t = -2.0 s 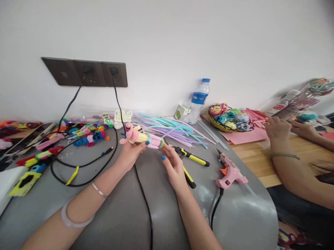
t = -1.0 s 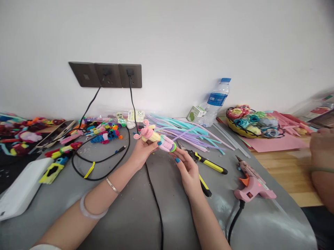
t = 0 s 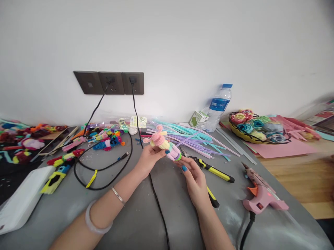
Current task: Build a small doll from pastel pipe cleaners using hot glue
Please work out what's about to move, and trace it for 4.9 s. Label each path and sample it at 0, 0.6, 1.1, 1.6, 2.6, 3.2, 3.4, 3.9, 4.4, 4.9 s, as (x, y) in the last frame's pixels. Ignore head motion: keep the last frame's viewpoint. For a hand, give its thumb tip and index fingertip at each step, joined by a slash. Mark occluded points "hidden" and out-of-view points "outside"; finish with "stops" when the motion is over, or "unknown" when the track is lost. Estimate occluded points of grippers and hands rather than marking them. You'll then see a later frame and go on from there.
pastel pipe cleaner doll: (165, 145) (165, 142) (144, 136) (146, 138) (162, 126) (161, 126) (161, 126) (162, 130) stops
left hand: (169, 150)/(168, 145) (168, 147)/(169, 144) (145, 133)/(149, 132) (146, 133)/(151, 132) (148, 134)/(145, 132) (145, 133)/(142, 130) (145, 133)/(143, 131) (145, 134)/(143, 132) (146, 135)/(144, 133) (143, 139)/(148, 133)
right hand: (183, 165)/(179, 157) (181, 162)/(175, 157) (160, 123)/(153, 134) (150, 136)/(148, 137) (164, 126)/(164, 123) (162, 128)/(161, 126) (162, 128)/(160, 125) (158, 131)/(160, 125) stops

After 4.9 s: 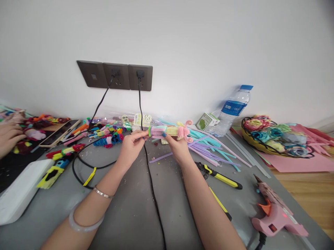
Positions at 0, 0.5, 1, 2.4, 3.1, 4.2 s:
pastel pipe cleaner doll: (168, 131) (168, 131) (168, 130) (172, 128) (159, 136) (152, 137)
left hand: (146, 139)/(152, 133) (145, 140)/(152, 133) (145, 139)/(152, 131) (146, 134)/(149, 132) (150, 137)/(153, 132) (154, 146)/(155, 134)
right hand: (163, 133)/(165, 128) (164, 133)/(166, 128) (168, 130)/(170, 128) (174, 127)/(173, 123) (160, 133)/(163, 133) (158, 136)/(159, 136)

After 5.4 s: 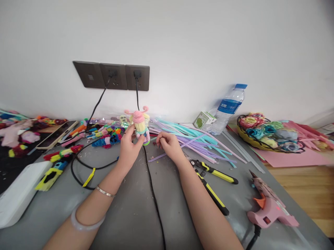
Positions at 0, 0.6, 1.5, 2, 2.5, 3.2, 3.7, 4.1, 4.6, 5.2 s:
pastel pipe cleaner doll: (141, 127) (142, 128) (147, 131) (151, 135) (152, 136) (156, 142) stops
long purple pipe cleaner: (165, 155) (155, 159) (171, 138) (166, 141) (166, 140) (167, 141) (172, 126) (180, 128) (187, 138) (218, 143)
left hand: (143, 135)/(142, 124) (145, 136)/(144, 125) (149, 138)/(149, 127) (151, 142)/(151, 129) (153, 143)/(152, 128) (150, 140)/(152, 140) (145, 136)/(147, 137) (150, 140)/(152, 141) (153, 144)/(156, 142) (164, 158)/(165, 156)
right hand: (162, 141)/(157, 143) (159, 156)/(155, 155) (165, 140)/(160, 138) (159, 141)/(154, 142) (161, 140)/(157, 137) (158, 139)/(155, 138) (161, 134)/(157, 134) (181, 124)/(173, 130) (184, 129)/(176, 135) (199, 141)/(190, 147)

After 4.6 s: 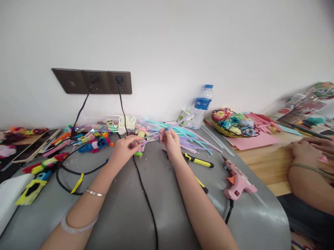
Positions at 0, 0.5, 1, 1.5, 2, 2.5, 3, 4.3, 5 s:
long purple pipe cleaner: (167, 133) (188, 133) (180, 141) (174, 139) (175, 142) (174, 144) (176, 145) (179, 142) (180, 141)
yellow and black pliers: (192, 165) (192, 165) (185, 163) (216, 187) (180, 186) (180, 177) (179, 179) (171, 176) (167, 173)
left hand: (140, 144)/(143, 141) (151, 154)/(152, 153) (150, 157)/(151, 159) (148, 155)/(149, 158) (150, 157)/(150, 160) (149, 158)/(149, 161) (148, 158)/(148, 161) (141, 145)/(146, 146) (141, 144)/(145, 143)
right hand: (165, 127)/(160, 133) (178, 135)/(172, 141) (187, 173)/(186, 157) (213, 188)/(201, 187) (173, 191)/(180, 191) (176, 181)/(180, 183) (174, 184)/(178, 182) (178, 191)/(171, 170) (174, 150)/(168, 149)

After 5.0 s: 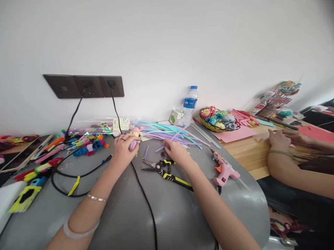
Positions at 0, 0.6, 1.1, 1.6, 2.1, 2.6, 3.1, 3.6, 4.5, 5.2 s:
long purple pipe cleaner: (172, 138) (160, 134) (143, 122) (156, 128) (135, 109) (155, 126) (143, 118) (155, 129) (155, 117) (161, 129)
left hand: (136, 144)/(140, 142) (139, 144)/(142, 145) (125, 136)/(126, 136) (130, 139)/(132, 139) (114, 131)/(113, 131) (134, 141)/(135, 141) (141, 148)/(140, 149) (135, 137)/(133, 139) (140, 144)/(138, 145) (137, 139)/(135, 138)
right hand: (168, 148)/(162, 147) (150, 141)/(144, 140) (154, 122)/(155, 126) (143, 130)/(141, 130) (163, 124)/(157, 124) (143, 132)/(142, 134) (141, 135)/(138, 136) (142, 133)/(141, 136) stops

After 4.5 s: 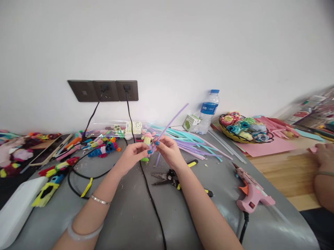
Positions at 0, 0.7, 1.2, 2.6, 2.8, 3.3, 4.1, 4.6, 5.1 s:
long purple pipe cleaner: (170, 124) (176, 137) (177, 144) (175, 147) (175, 146) (152, 126) (166, 128) (175, 134) (177, 137)
left hand: (152, 151)/(150, 152) (149, 146)/(147, 144) (150, 144)/(147, 141) (149, 143)/(143, 145) (148, 142)/(142, 142) (155, 155)/(147, 151) (152, 152)/(150, 149) (152, 150)/(150, 148) (148, 146)/(148, 147)
right hand: (156, 142)/(154, 141) (155, 142)/(155, 141) (154, 143)/(156, 143) (151, 145)/(153, 145) (152, 145)/(153, 144) (151, 149)/(151, 149) (152, 144)/(154, 143) stops

